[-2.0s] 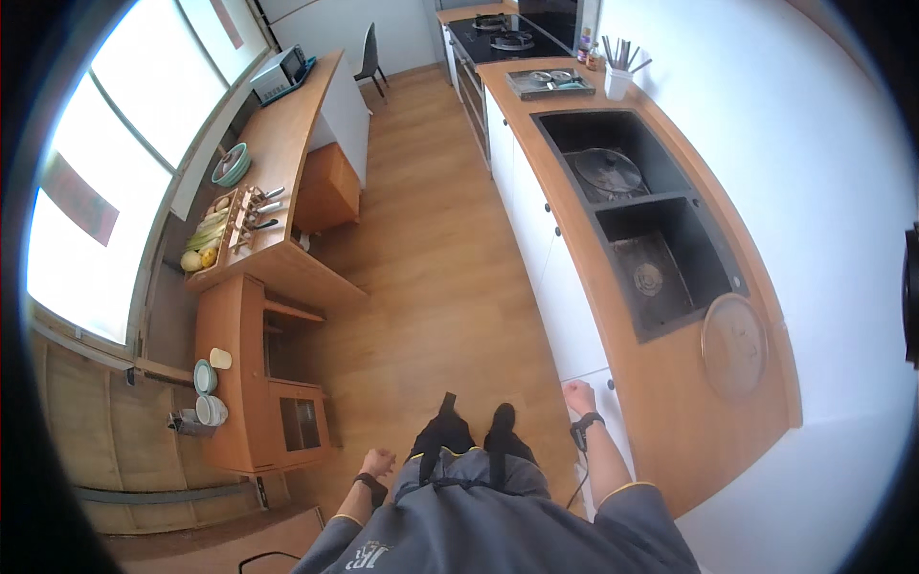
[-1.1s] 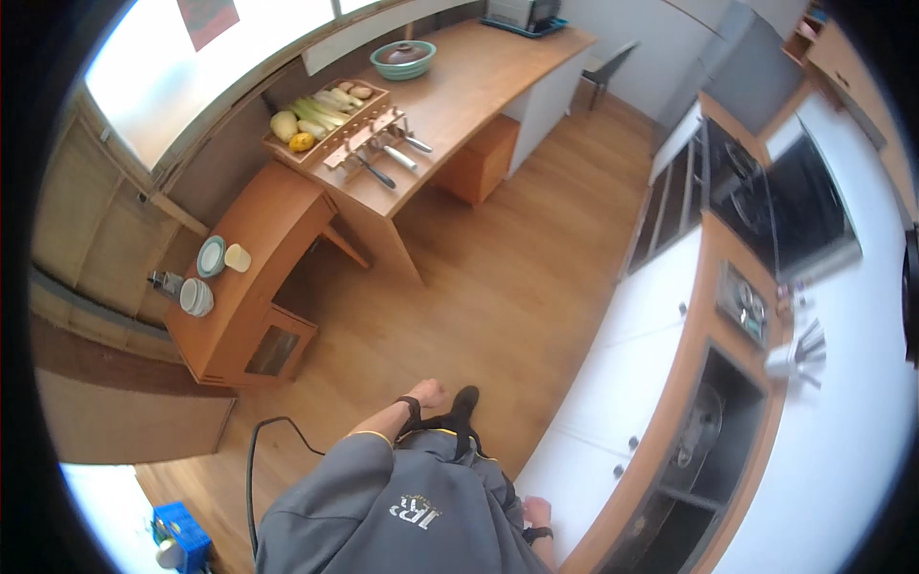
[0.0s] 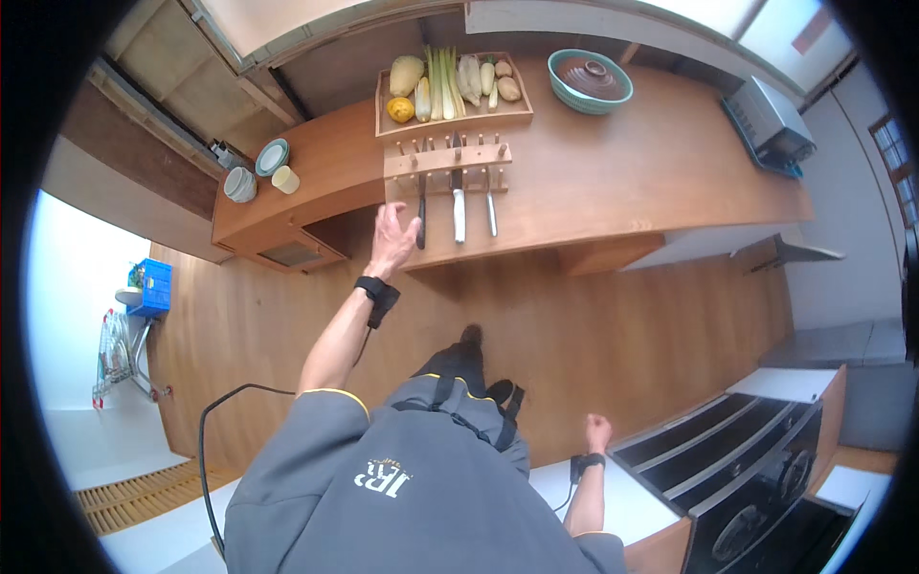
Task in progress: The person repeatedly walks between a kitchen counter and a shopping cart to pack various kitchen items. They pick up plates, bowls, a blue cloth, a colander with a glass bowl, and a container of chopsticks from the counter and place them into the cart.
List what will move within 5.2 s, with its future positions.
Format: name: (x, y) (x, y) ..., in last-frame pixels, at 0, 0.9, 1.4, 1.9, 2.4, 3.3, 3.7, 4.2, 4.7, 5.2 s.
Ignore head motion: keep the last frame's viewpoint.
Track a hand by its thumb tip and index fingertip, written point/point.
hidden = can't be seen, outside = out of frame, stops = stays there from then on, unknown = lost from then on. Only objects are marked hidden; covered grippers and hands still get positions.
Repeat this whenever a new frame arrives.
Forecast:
teal plastic colander: (589, 82) (589, 76) (595, 94) (604, 133) stops
brown ceramic pot lid: (589, 76) (589, 76) (589, 76) (589, 76) (603, 130) (682, 141) (669, 162) (667, 167) (668, 166) (675, 155)
left hand: (416, 222)/(402, 207) (443, 161)/(438, 160) (433, 165)/(428, 163) (426, 167)/(420, 165) (422, 168)/(415, 165) (423, 169)/(416, 165) (422, 169)/(415, 165) (421, 170)/(416, 165) (478, 117)/(471, 113) (577, 131)/(568, 124)
right hand: (588, 416)/(591, 418) (593, 112)/(597, 100) (595, 130)/(594, 124) (617, 134)/(623, 112) (605, 133)/(608, 110) (687, 138)/(697, 128) (673, 159)/(683, 149) (671, 166)/(681, 154) (674, 161)/(685, 152) (660, 149)/(662, 146)

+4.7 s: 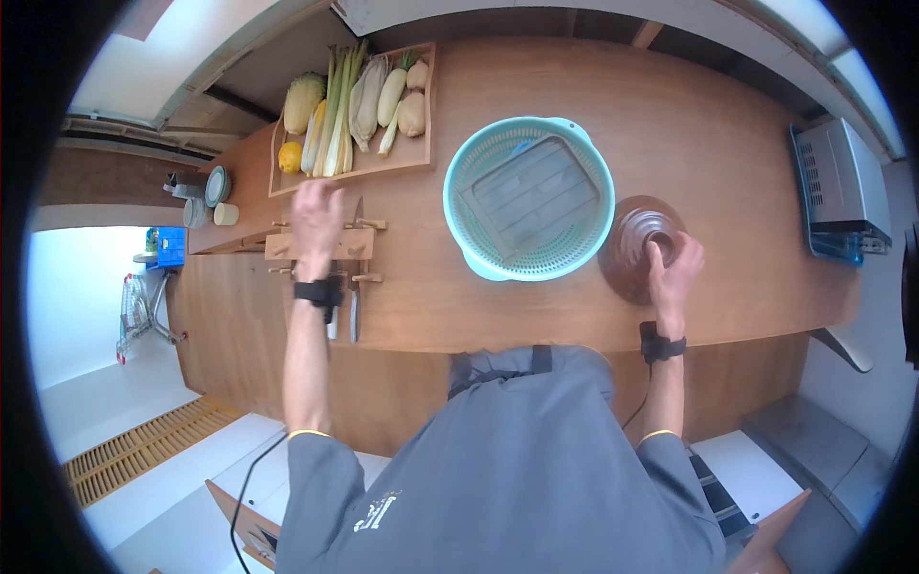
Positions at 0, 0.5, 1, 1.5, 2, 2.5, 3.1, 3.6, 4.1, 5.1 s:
translucent gray rectangular lid: (533, 197) (539, 195) (492, 162) (438, 179) (438, 181) (437, 184) (468, 178) (473, 169) (475, 168) (531, 160)
blue square plastic lid: hidden hidden (543, 195) (526, 188) (521, 208) (558, 159) (477, 214) (475, 223) (462, 224) (530, 204)
left hand: (337, 191)/(329, 187) (498, 185)/(490, 168) (444, 169)/(449, 165) (395, 197)/(393, 191) (394, 202)/(389, 196) (396, 208)/(390, 200) (426, 233)/(432, 224) (454, 249)/(445, 218) (439, 246)/(441, 218) (523, 217)/(480, 171)
right hand: (655, 246)/(681, 234) (615, 247)/(622, 241) (577, 237)/(584, 227) (547, 208)/(569, 167) (546, 214)/(563, 186) (599, 178)/(615, 174) (522, 225)/(531, 240) (518, 252)/(538, 249) (586, 238)/(613, 226) (580, 240)/(601, 222)

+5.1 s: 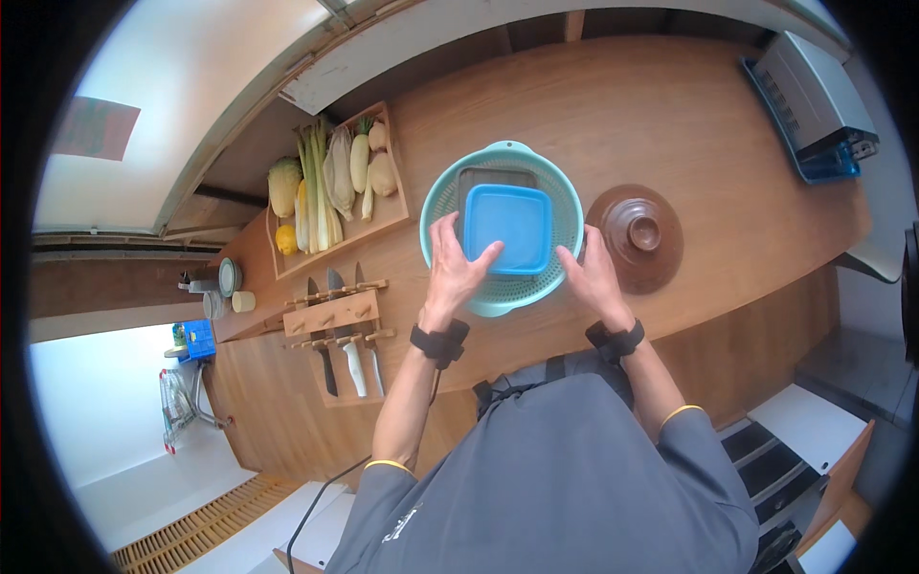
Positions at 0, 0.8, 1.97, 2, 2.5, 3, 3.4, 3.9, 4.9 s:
teal plastic colander: (501, 228) (499, 232) (517, 236) (518, 239) (521, 236) (519, 247) (509, 257) (518, 258) (525, 250)
brown ceramic pot lid: (633, 238) (631, 237) (649, 221) (649, 220) (648, 214) (649, 193) (556, 220) (548, 237) (549, 219)
translucent gray rectangular lid: (497, 188) (480, 247) (480, 247) (480, 247) (480, 247) (480, 247) (480, 247) hidden hidden
blue square plastic lid: (507, 230) (530, 247) (530, 247) (530, 247) (530, 247) (530, 247) hidden hidden hidden
left hand: (500, 246)/(450, 214) (449, 235)/(406, 224) (464, 277)/(460, 269) (465, 278)/(460, 270) (473, 286)/(476, 286) (480, 294)/(486, 284) (472, 299)/(479, 296) (467, 298)/(477, 294) (480, 306)/(484, 302)
right hand: (562, 250)/(579, 226) (614, 234)/(635, 215) (645, 237)/(646, 200) (647, 238)/(646, 201) (637, 240)/(643, 199) (647, 232)/(646, 191) (529, 269)/(514, 222) (513, 281)/(501, 238) (565, 223)/(564, 223)

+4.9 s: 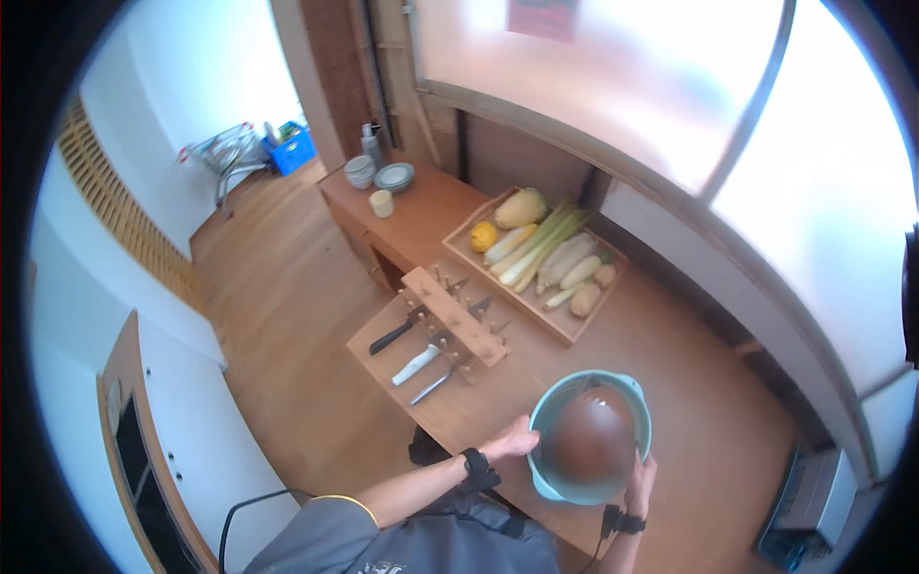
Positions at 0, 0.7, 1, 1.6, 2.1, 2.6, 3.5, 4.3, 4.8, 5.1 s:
teal plastic colander: (589, 436) (463, 414) (319, 353) (265, 295) (240, 222) (248, 191) (233, 157) (247, 129) (242, 132) (245, 142)
left hand: (533, 435)/(534, 435) (400, 431)/(404, 403) (271, 380)/(276, 362) (241, 326)/(243, 319) (223, 247)/(226, 242) (227, 206)/(232, 204) (220, 169)/(223, 168) (226, 131)/(228, 134) (217, 162)/(219, 165) (222, 162)/(225, 166)
right hand: (635, 449)/(630, 448) (528, 410)/(536, 408) (373, 340)/(379, 339) (289, 270)/(294, 271) (259, 195)/(264, 197) (267, 175)/(271, 177) (246, 143)/(249, 145) (253, 117)/(256, 119) (250, 121)/(252, 123) (253, 132)/(255, 134)

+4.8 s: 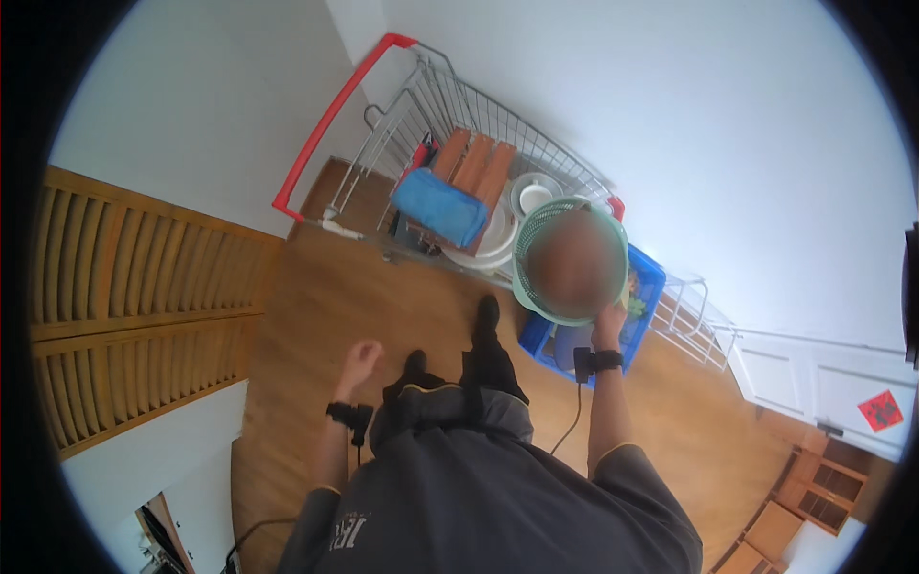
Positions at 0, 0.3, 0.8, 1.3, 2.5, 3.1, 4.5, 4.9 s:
teal plastic colander: (570, 261) (558, 242) (528, 243) (529, 243) hidden hidden hidden hidden
left hand: (379, 347)/(380, 345) (380, 380)/(381, 384) (403, 396)/(405, 400) (404, 407)/(405, 409) (410, 457)/(419, 456) (361, 501)/(367, 496) (321, 567)/(323, 563) outside/(293, 573)
right hand: (607, 294)/(606, 290) (593, 265)/(592, 264) (566, 260)/(567, 259) (566, 254)/(574, 255) (398, 311)/(392, 299) (284, 378)/(286, 370) (237, 508)/(237, 502) (229, 545)/(231, 541)

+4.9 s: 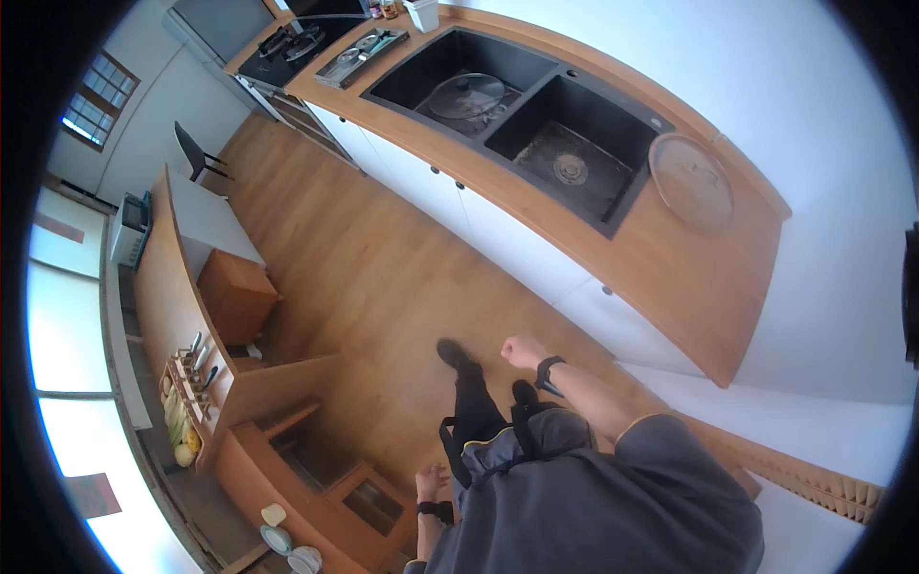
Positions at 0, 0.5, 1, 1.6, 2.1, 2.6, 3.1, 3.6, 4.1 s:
white container of chopsticks: (422, 13) (422, 13) (422, 13) (418, 13) (429, 15) (420, 18) (414, 15) (375, 73) (410, 192)
left hand: (437, 464)/(443, 467) (379, 364)/(384, 369) (354, 333)/(361, 338) (297, 241)/(301, 245) (297, 226)/(300, 230) (289, 209)/(292, 213) (298, 201)/(299, 209) (317, 93)/(340, 62) (352, 204)/(419, 162)
right hand: (502, 352)/(507, 354) (433, 261)/(441, 261) (393, 77)/(405, 68) (413, 14)/outside (426, 16)/outside (414, 15)/(448, 2) (404, 18)/(441, 4) (354, 78)/(397, 60) (376, 194)/(412, 215)

